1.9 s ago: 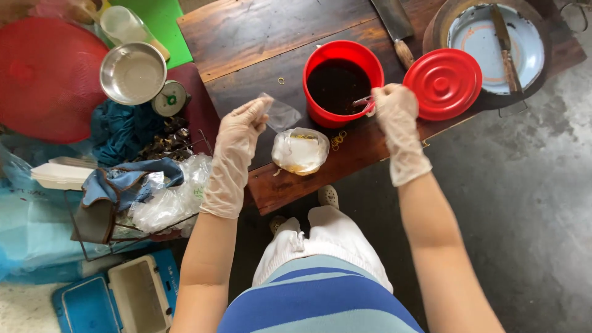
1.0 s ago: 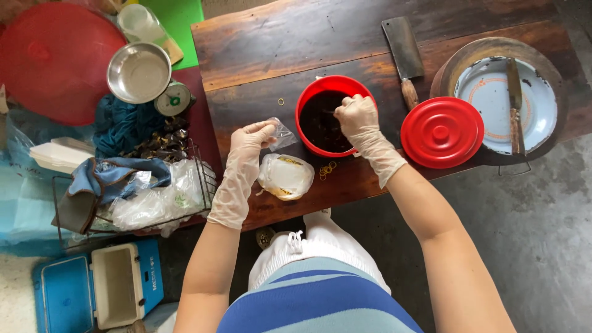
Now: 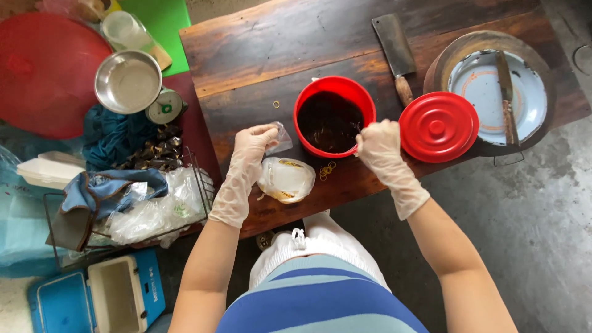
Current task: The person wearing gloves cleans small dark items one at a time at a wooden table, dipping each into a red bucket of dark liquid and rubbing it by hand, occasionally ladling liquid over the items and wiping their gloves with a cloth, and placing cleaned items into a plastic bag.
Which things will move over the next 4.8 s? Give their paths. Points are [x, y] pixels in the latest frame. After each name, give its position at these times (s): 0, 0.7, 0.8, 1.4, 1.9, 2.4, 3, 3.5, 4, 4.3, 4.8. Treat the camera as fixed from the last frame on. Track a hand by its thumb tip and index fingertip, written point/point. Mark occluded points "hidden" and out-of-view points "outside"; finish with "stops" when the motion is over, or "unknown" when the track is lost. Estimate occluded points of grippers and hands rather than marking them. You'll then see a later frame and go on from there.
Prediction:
metal ladle: [356, 140] [352, 131] [343, 145] [353, 125] [327, 124] [336, 127] [340, 117] [332, 143] [336, 135] [338, 129] [348, 143]
left hand: [277, 130]/[278, 128] [278, 133]/[277, 125] [281, 136]/[279, 127] [285, 137]/[281, 127] [288, 140]/[283, 129] [280, 139]/[275, 129] [285, 139]/[281, 127] [288, 139]/[283, 128] [274, 145]/[270, 134] [281, 143]/[277, 132] [280, 145]/[276, 132]
right hand: [354, 135]/[364, 139] [347, 142]/[354, 144] [337, 149]/[346, 152] [349, 140]/[357, 142] [328, 131]/[333, 133] [334, 135]/[338, 135] [351, 142]/[350, 131] [333, 147]/[334, 141] [340, 132]/[343, 131] [341, 126]/[341, 119] [339, 151]/[340, 142]

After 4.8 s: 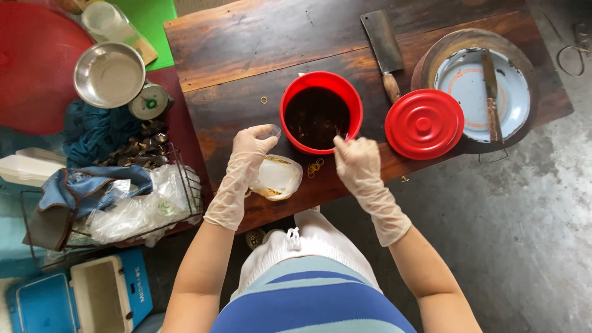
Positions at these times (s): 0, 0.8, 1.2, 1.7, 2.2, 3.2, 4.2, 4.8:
small clear plastic bag: [274, 132] [271, 137] [277, 135] [272, 135] [279, 135] [277, 132] [298, 117] [272, 90]
metal ladle: [345, 138] [344, 123] [323, 130] [346, 115] [325, 108] [348, 116] [341, 132] [342, 119]
left hand: [276, 140]/[271, 127] [275, 144]/[271, 131] [280, 142]/[274, 129] [278, 143]/[273, 129] [282, 144]/[276, 129] [280, 140]/[275, 127] [295, 122]/[296, 111] [272, 92]/[272, 85]
right hand: [336, 146]/[337, 137] [340, 124]/[341, 121] [325, 133]/[325, 125] [346, 131]/[346, 121] [334, 125]/[332, 114] [348, 132]/[349, 122] [339, 134]/[340, 128] [343, 121]/[343, 112]

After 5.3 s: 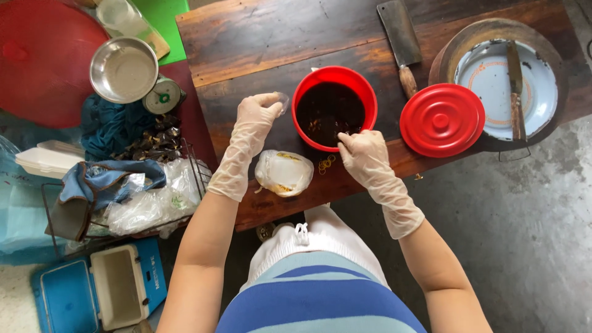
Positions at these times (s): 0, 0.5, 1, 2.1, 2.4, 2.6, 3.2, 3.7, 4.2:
small clear plastic bag: [281, 103] [280, 115] [287, 109] [292, 110] [303, 105] [309, 102] [331, 112] [333, 108] [330, 105]
metal ladle: [340, 137] [332, 112] [346, 109] [365, 118] [373, 118] [375, 121] [396, 114] [388, 110] [390, 104]
left hand: [280, 107]/[278, 95] [282, 121]/[277, 106] [290, 117]/[287, 100] [295, 119]/[295, 102] [305, 116]/[303, 95] [310, 115]/[311, 94] [330, 125]/[333, 105] [335, 123]/[336, 106] [332, 119]/[332, 99]
right hand: [339, 146]/[340, 138] [337, 121]/[336, 115] [345, 114]/[345, 106] [389, 117]/[386, 112] [414, 113]/[408, 109] [421, 115]/[413, 111] [456, 112]/[445, 105] [429, 139]/[429, 123] [444, 134]/[441, 119]

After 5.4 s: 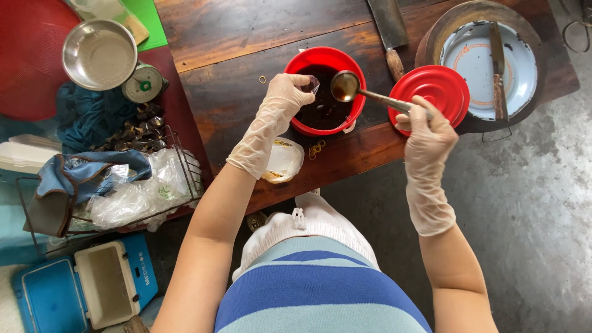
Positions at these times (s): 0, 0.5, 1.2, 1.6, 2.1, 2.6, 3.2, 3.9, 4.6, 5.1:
small clear plastic bag: [311, 86] [319, 89] [306, 85] [321, 86] [329, 91] [331, 98] [329, 98] [327, 101] stops
metal ladle: [376, 96] [360, 98] [351, 109] [339, 116] hidden hidden hidden hidden hidden hidden
left hand: [314, 97]/[312, 78] [323, 98]/[322, 82] [310, 96]/[307, 77] [323, 98]/[323, 80] [331, 102]/[330, 100] [322, 93]/[322, 95] [317, 86]/[316, 65] [317, 87]/[315, 85] [317, 91]/[320, 89] [321, 97]/[322, 88]
right hand: [416, 106]/[413, 96] [388, 127]/[392, 114] [361, 117]/[364, 108] [338, 97]/[338, 95] [341, 89]/[338, 96] [347, 87]/[344, 90] [340, 95]/[343, 90] stops

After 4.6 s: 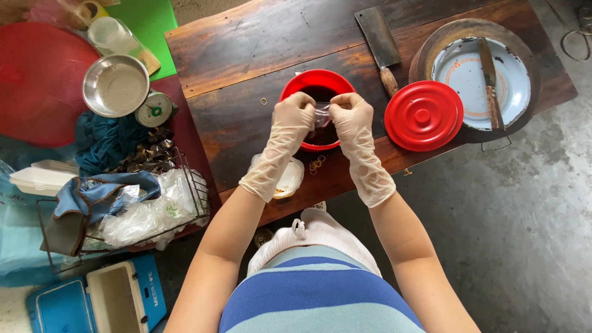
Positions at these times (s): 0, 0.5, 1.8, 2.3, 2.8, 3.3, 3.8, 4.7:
small clear plastic bag: [322, 115] [324, 116] [321, 115] [318, 113] [315, 107] [309, 103] [289, 115] [275, 112]
left hand: [311, 106]/[315, 103] [315, 111]/[316, 102] [311, 101]/[315, 99] [325, 102]/[321, 92] [319, 96]/[316, 88] [309, 84]/[306, 65] [302, 99]/[307, 89] [280, 96]/[279, 96]
right hand: [332, 106]/[331, 101] [333, 104]/[333, 101] [335, 108]/[332, 103] [326, 108]/[329, 98] [321, 97]/[323, 89] [306, 85]/[310, 81] [295, 89]/[296, 86] [278, 89]/[276, 81]

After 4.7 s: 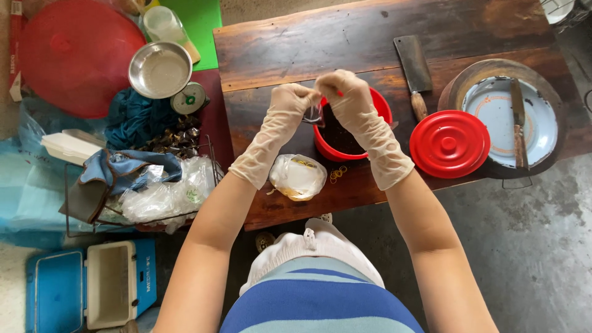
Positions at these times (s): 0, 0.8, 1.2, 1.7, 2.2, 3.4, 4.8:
small clear plastic bag: [314, 113] [321, 102] [320, 97] [332, 117] [306, 118] [311, 131] [326, 128]
left hand: [322, 99]/[319, 99] [315, 81]/[318, 91] [312, 71]/[315, 83] [341, 98]/[339, 95] [326, 93]/[326, 101] [325, 107]/[327, 111] [331, 118]/[330, 116]
right hand: [322, 92]/[322, 84] [315, 110]/[322, 91] [342, 107]/[337, 85] [331, 96]/[326, 119] [336, 101]/[330, 79] [338, 109]/[329, 95] [330, 119]/[330, 116]

